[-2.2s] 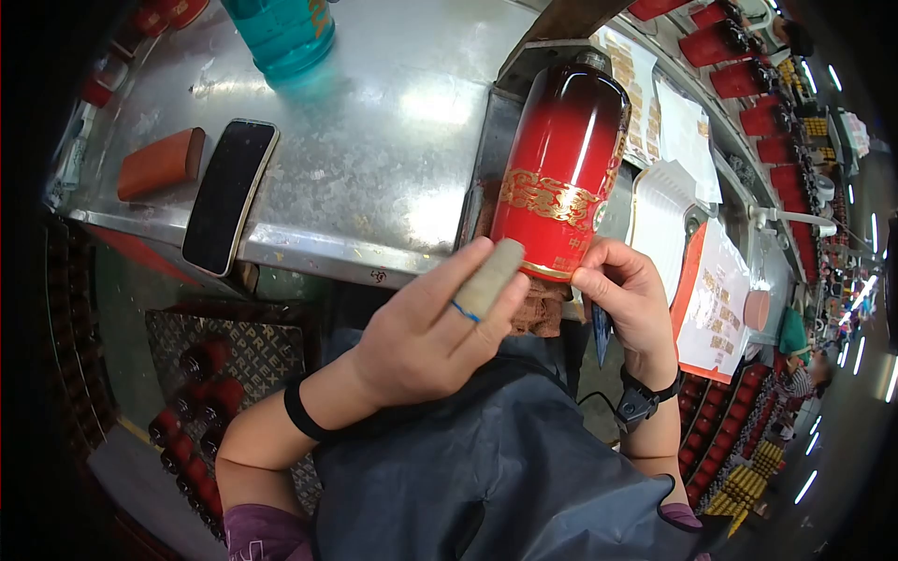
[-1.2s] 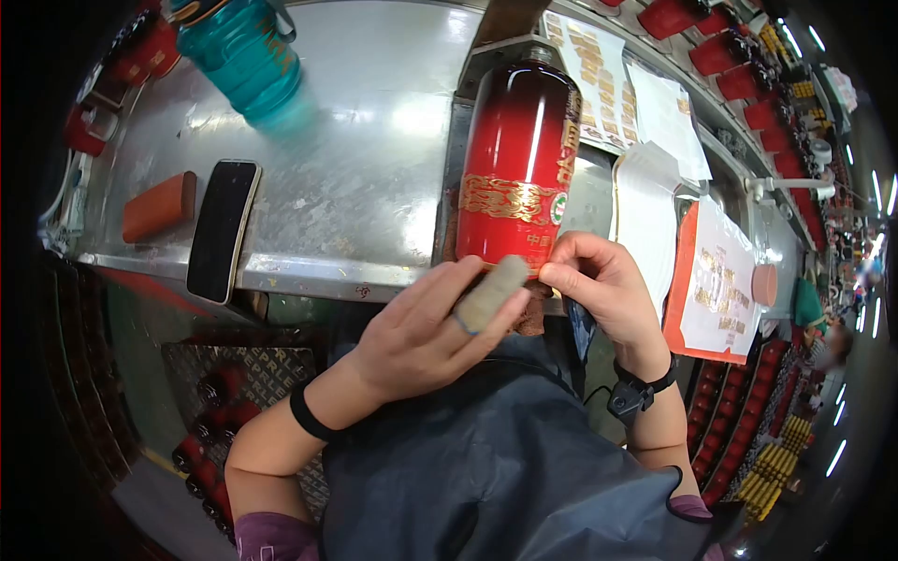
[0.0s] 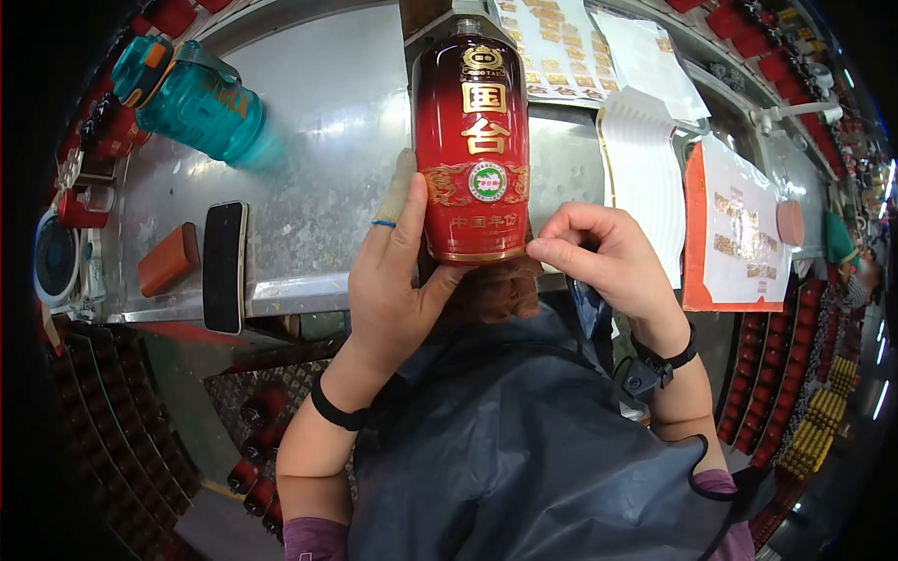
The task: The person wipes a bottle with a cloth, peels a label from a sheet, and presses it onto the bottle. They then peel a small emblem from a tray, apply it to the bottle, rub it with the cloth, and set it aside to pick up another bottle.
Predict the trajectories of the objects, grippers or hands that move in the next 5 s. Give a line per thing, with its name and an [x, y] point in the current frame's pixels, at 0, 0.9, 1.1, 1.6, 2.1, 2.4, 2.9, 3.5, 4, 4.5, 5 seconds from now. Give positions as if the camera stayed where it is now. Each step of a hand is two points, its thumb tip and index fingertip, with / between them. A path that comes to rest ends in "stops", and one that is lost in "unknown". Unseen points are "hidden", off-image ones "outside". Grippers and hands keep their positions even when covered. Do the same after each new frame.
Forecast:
thin gold decal strip: [484, 257] [502, 259] [500, 259] [495, 258] [503, 255] [504, 254] [508, 259] [512, 257] [491, 258] [491, 257] [512, 252]
dark blue squeegee: [589, 309] [579, 304] [591, 310] [592, 307] [583, 300] [575, 303] [610, 314] [619, 317] [588, 303] [576, 298] [575, 298]
left hand: [471, 260]/[420, 172] [483, 297]/[495, 257] [488, 252]/[490, 178] [472, 252]/[440, 180] [475, 298]/[504, 273] [496, 290]/[510, 249] [480, 260]/[452, 181] [486, 256]/[463, 178] [475, 258]/[443, 184] [500, 290]/[533, 270] [481, 298]/[519, 275]
right hand: [532, 247]/[540, 255] [525, 253]/[530, 260] [539, 258]/[543, 256] [541, 250]/[549, 254] [527, 246]/[535, 250] [522, 249]/[525, 257] [554, 265]/[564, 263] [569, 262]/[575, 262] [534, 247]/[541, 251] [525, 244]/[531, 248] [526, 249]/[531, 254]

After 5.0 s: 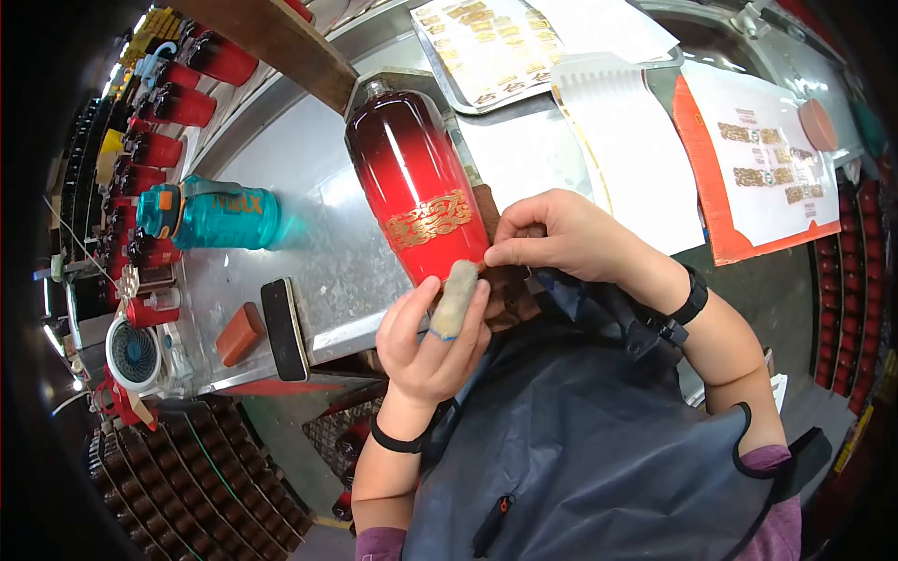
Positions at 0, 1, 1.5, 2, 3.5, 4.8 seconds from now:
thin gold decal strip: [480, 266] [462, 276] [458, 276] [457, 278] [464, 273] [456, 276]
left hand: [465, 314]/[482, 287] [458, 318]/[440, 289] [452, 272]/[419, 228] [450, 274]/[393, 229] [467, 269]/[437, 224] [473, 302]/[489, 282]

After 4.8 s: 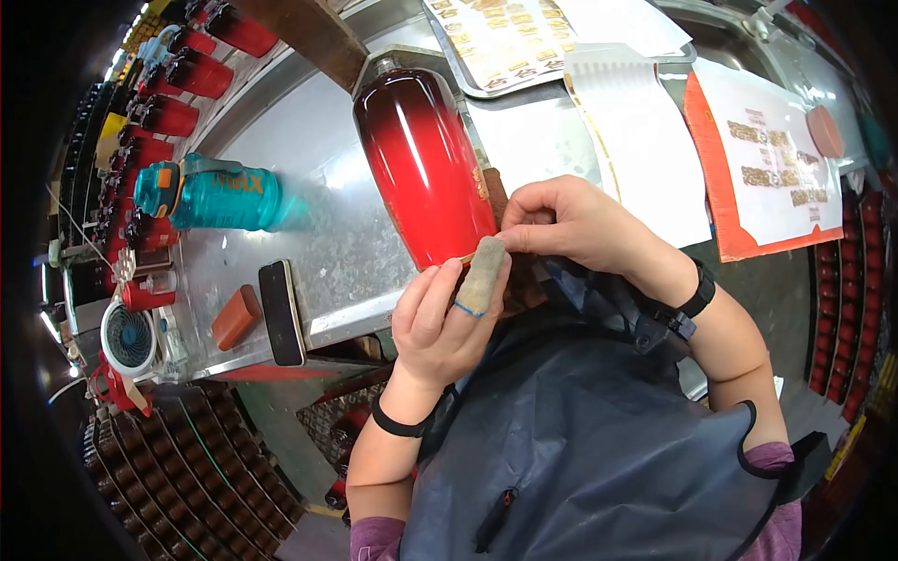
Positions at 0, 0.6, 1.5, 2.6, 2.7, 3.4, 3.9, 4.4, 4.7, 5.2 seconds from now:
thin gold decal strip: [463, 259] [475, 255] [463, 261] [474, 255] [483, 251] [463, 261] [456, 263] [471, 256] stops
dark blue squeegee: [564, 280] [566, 283] [579, 268] [558, 259] [559, 260] [558, 261] [557, 261] [518, 162] [511, 199] [521, 164]
left hand: [479, 287]/[497, 266] [476, 253]/[456, 203] [454, 263]/[391, 219] [462, 307]/[468, 278] [471, 301]/[478, 269] [496, 285]/[509, 252] [491, 290]/[498, 256] [441, 313]/[440, 284] [435, 304]/[452, 280] [436, 304]/[456, 285]
right hand: [498, 243]/[511, 245] [497, 246]/[512, 246] [510, 214]/[520, 231] [492, 217]/[477, 195] [492, 218]/[477, 196] [490, 220]/[481, 196] [489, 222]/[484, 194] [447, 142]/[441, 151] [400, 181]/[451, 143] [404, 140]/[417, 143]

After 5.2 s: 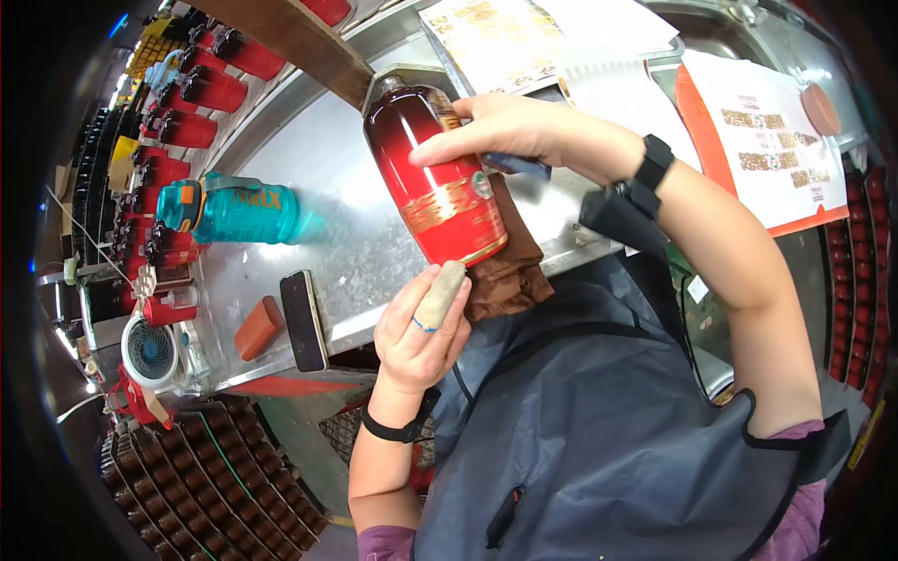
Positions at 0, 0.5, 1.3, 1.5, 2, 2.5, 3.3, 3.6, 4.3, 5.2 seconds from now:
thin gold decal strip: [484, 252] [483, 254] [483, 253] [483, 253] [485, 253] [484, 253] [485, 252] [485, 252] [488, 254] [504, 254]
dark blue squeegee: [519, 165] [521, 156] [525, 178] [527, 157] [531, 150] [529, 147] [522, 186] [531, 150] [528, 161] [547, 185]
left hand: [449, 301]/[466, 281] [445, 303]/[462, 283] [447, 297]/[461, 277] [451, 301]/[458, 282] [442, 298]/[463, 284] [443, 300]/[463, 284] [447, 294]/[466, 280] [444, 299]/[464, 282] [456, 301]/[464, 283] [473, 305]/[485, 284]
right hand: [410, 149]/[424, 153] [425, 157]/[445, 168] [411, 169]/[445, 136] [438, 149]/[442, 157] [442, 146]/[445, 152] [440, 147]/[451, 153] [401, 174]/[440, 159] [431, 149]/[444, 152] [431, 160]/[436, 154] [435, 177]/[456, 138]

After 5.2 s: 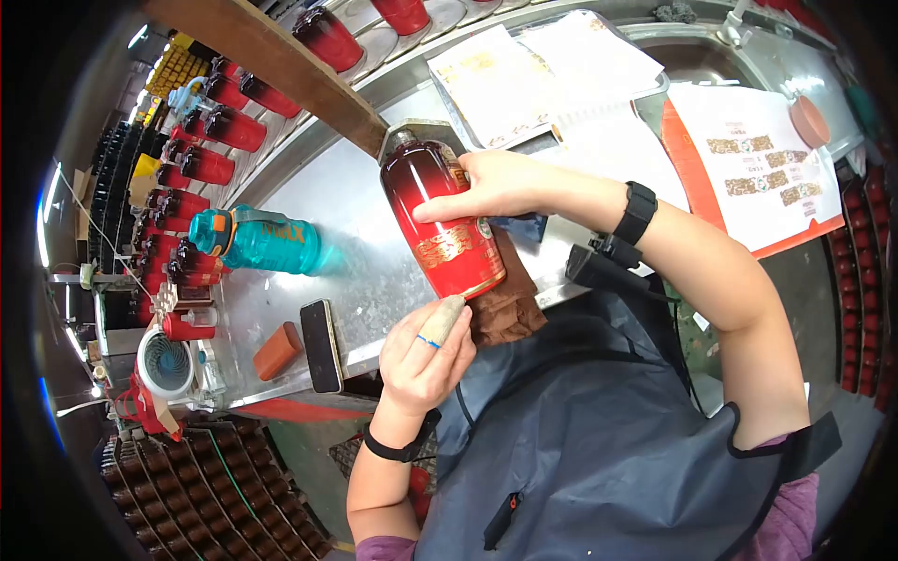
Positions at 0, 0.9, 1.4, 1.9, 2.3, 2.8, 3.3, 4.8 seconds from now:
red and black liquor bottle: [441, 219] [415, 239] [396, 238] [408, 229] [403, 227] [408, 228] [394, 223] [409, 220]
thin gold decal strip: [484, 286] [437, 333] [400, 319] [404, 304] [407, 293] [420, 295] hidden hidden
dark blue squeegee: [523, 227] [517, 220] [496, 221] [506, 235] [498, 224] [512, 236] [524, 192] [599, 43]
left hand: [458, 328]/[464, 309] [456, 351]/[456, 336] [442, 342]/[438, 328] [469, 331]/[480, 311] [445, 331]/[449, 322] [457, 334]/[464, 322] [453, 307]/[461, 295] [441, 305]/[448, 289]
right hand: [428, 224]/[449, 189] [418, 219]/[426, 194] [400, 230]/[417, 195] [409, 234]/[428, 170] [411, 235]/[407, 181] [418, 238]/[429, 169] [448, 186]/[458, 157] [575, 24]/[581, 25]

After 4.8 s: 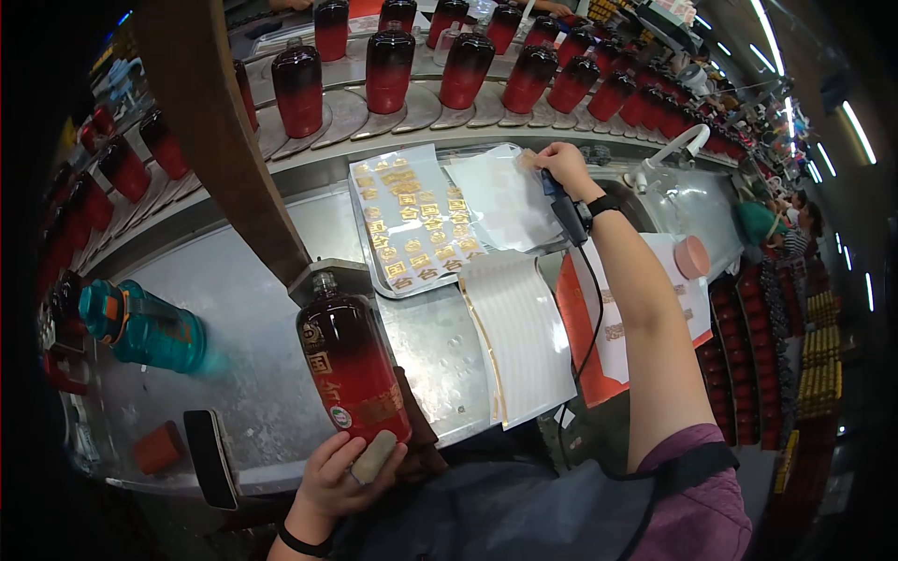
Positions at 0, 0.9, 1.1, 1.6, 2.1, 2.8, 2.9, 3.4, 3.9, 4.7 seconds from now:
red and black liquor bottle: [351, 367] [278, 417] [278, 417] [278, 417] [278, 417] [204, 400] [209, 394] [211, 394] stops
thin gold decal strip: hidden [324, 503] [324, 503] [324, 503] [324, 503] hidden hidden hidden [240, 467] [227, 463]
dark blue squeegee: [551, 187] [550, 313] [521, 331] [504, 237] [398, 414] [567, 243] [563, 243] [559, 218] [280, 446] [294, 415]
small square gold emblem decal: [528, 161] [435, 260] [398, 276] [258, 370] [245, 382] [537, 222] [539, 226] [448, 273] [209, 406] [230, 368]
spare small gold emblem decal: [528, 161] [455, 239] [446, 253] [485, 213] stops
left hand: [386, 468]/[398, 453] [435, 313]/[417, 285] [392, 322]/[383, 305] [263, 404]/[251, 401] [256, 423]/[245, 407] [258, 495]/[259, 485] [258, 485]/[270, 468] [259, 450]/[252, 415] [256, 464]/[199, 405] [208, 362]/[200, 324]
right hand: [537, 163]/[541, 165] [472, 258]/[461, 228] [437, 273]/[430, 243] [490, 210]/[495, 199] [289, 368]/[291, 349] [536, 214]/[543, 211] [545, 227]/[552, 221] [534, 189]/[542, 185] [225, 406]/[226, 400] [224, 364]/[248, 321]

